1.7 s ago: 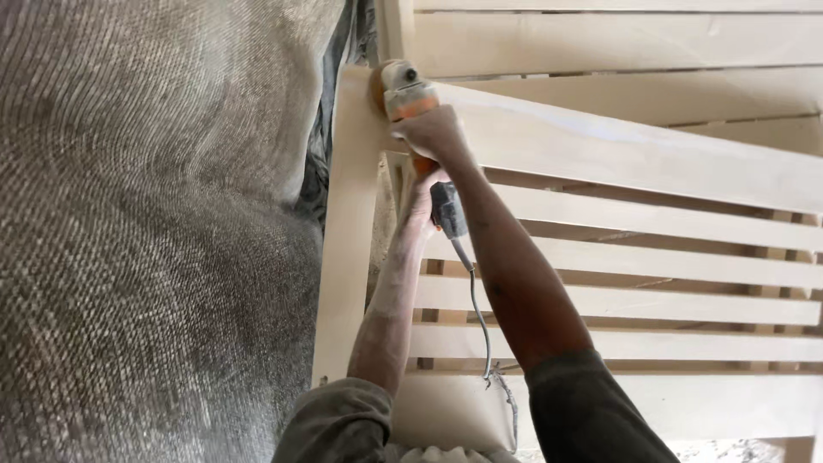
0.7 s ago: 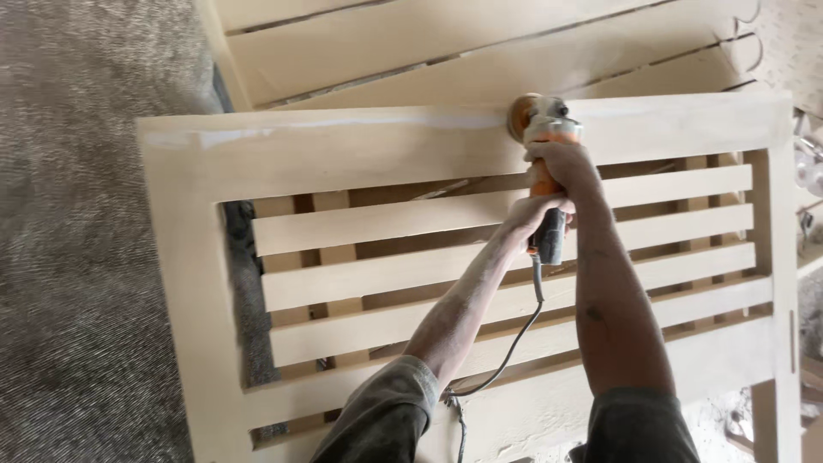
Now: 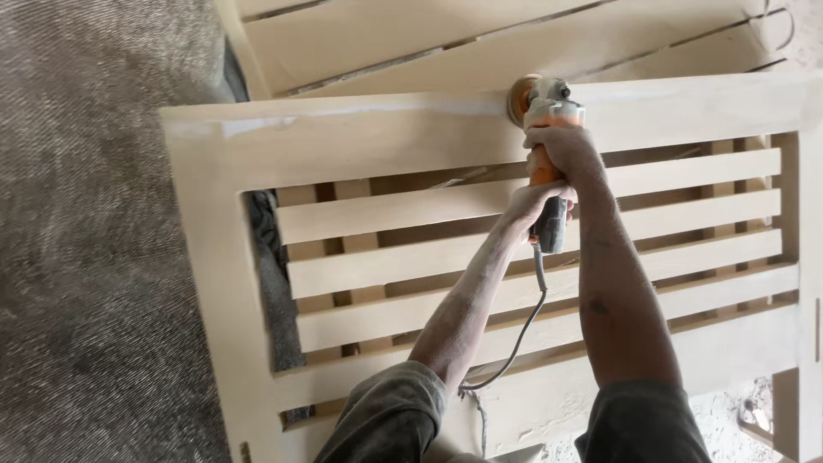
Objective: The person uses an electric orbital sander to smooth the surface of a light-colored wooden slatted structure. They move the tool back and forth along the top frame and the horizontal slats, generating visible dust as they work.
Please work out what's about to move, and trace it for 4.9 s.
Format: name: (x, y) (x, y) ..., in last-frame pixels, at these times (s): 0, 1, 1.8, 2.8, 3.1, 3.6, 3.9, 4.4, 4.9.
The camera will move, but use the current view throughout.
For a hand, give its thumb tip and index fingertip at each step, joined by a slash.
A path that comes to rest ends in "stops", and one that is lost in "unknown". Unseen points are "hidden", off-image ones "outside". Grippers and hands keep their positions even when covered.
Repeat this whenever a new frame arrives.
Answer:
orange and grey corded electric sander: (550, 157) (294, 170) (373, 177) (416, 196) (485, 203) (316, 185) (385, 183) (563, 187) (402, 168)
left hand: (571, 195)/(569, 197) (317, 201)/(336, 199) (393, 209)/(403, 207) (448, 233)/(446, 215) (505, 239)/(506, 235) (353, 210)/(358, 200) (422, 213)/(420, 204) (580, 219)/(578, 220) (431, 194)/(428, 193)
right hand: (529, 142)/(531, 137) (268, 160)/(288, 150) (350, 162)/(362, 155) (399, 196)/(395, 195) (462, 191)/(469, 187) (294, 187)/(315, 178) (371, 183)/(383, 177) (536, 173)/(537, 170) (397, 165)/(401, 153)

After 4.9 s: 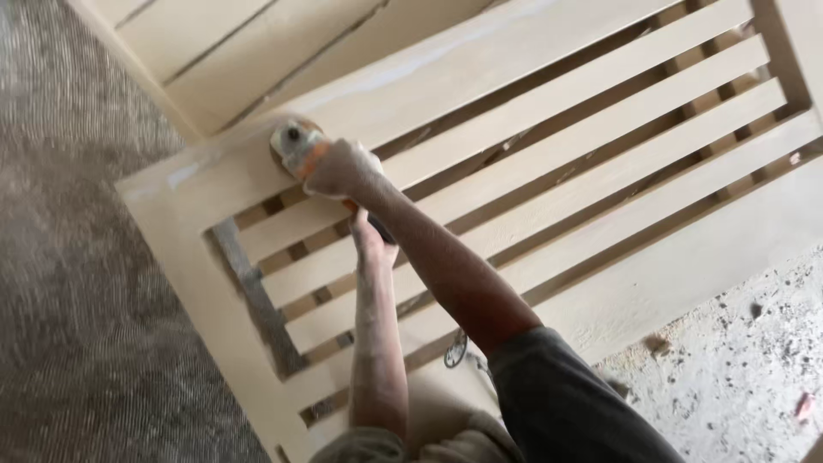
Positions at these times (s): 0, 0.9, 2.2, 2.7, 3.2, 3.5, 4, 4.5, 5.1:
orange and grey corded electric sander: (331, 177) (507, 114) (554, 97) (423, 128) (287, 177) (206, 212) (221, 210) (408, 114) (677, 34)
left hand: (370, 193)/(379, 187) (534, 143)/(537, 147) (581, 128)/(584, 132) (456, 150)/(465, 150) (320, 198)/(340, 187) (241, 225)/(267, 208) (251, 221)/(272, 204) (455, 137)/(465, 132) (745, 61)/(735, 68)
right hand: (315, 180)/(322, 164) (481, 109)/(488, 107) (527, 84)/(538, 80) (395, 122)/(409, 113) (262, 181)/(279, 163) (179, 226)/(198, 202) (196, 221)/(213, 200) (380, 123)/(393, 107) (634, 21)/(635, 17)

